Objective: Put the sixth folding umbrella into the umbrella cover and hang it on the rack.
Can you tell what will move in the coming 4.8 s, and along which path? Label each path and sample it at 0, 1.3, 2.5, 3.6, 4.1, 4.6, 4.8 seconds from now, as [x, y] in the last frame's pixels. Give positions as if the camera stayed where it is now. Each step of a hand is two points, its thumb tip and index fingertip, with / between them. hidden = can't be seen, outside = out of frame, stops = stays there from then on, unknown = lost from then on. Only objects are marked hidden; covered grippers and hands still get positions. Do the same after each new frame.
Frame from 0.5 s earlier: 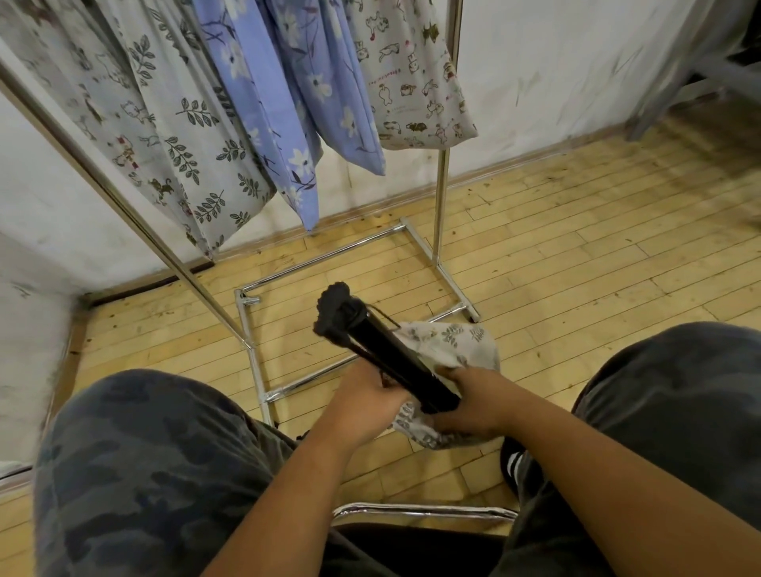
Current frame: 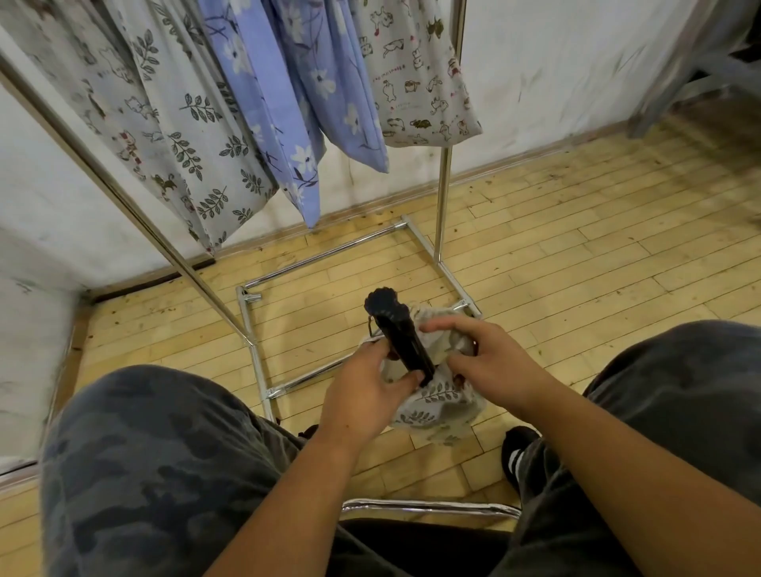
black folding umbrella: [400, 335] [440, 366] [446, 341] [449, 359] [441, 368] stops
leaf-print drawstring umbrella cover: [435, 390] [396, 394] [418, 375] [407, 378] [402, 387] [408, 381] [416, 373]
left hand: [428, 368]/[416, 345] [369, 338]/[355, 360] [384, 340]/[384, 355] [351, 339]/[355, 335] [335, 335]/[343, 336] [351, 333]/[354, 320] [416, 336]/[404, 309]
right hand: [457, 359]/[421, 332] [439, 386]/[427, 375] [445, 354]/[435, 331] [463, 341]/[458, 354] [467, 337]/[480, 367] [472, 321]/[481, 351] [456, 313]/[451, 331]

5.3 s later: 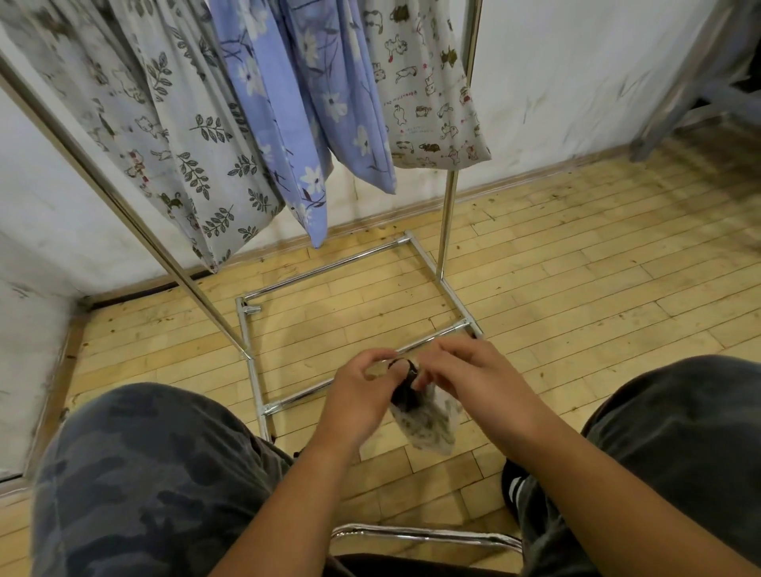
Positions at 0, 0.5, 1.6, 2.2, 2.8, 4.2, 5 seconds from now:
black folding umbrella: [407, 388] hidden [396, 298] [377, 303] [375, 309] hidden outside
leaf-print drawstring umbrella cover: [428, 419] [393, 404] [392, 377] [361, 388] [380, 373] [460, 366] [477, 33]
left hand: [406, 356]/[407, 351] [398, 364]/[412, 353] [363, 265]/[374, 231] [351, 274]/[353, 241] [346, 284]/[345, 261] [417, 232]/[471, 204] outside
right hand: [415, 352]/[427, 387] [368, 328]/[367, 352] [399, 251]/[390, 255] [416, 285]/[409, 295] [395, 227]/[384, 225] [386, 283]/[382, 298] outside

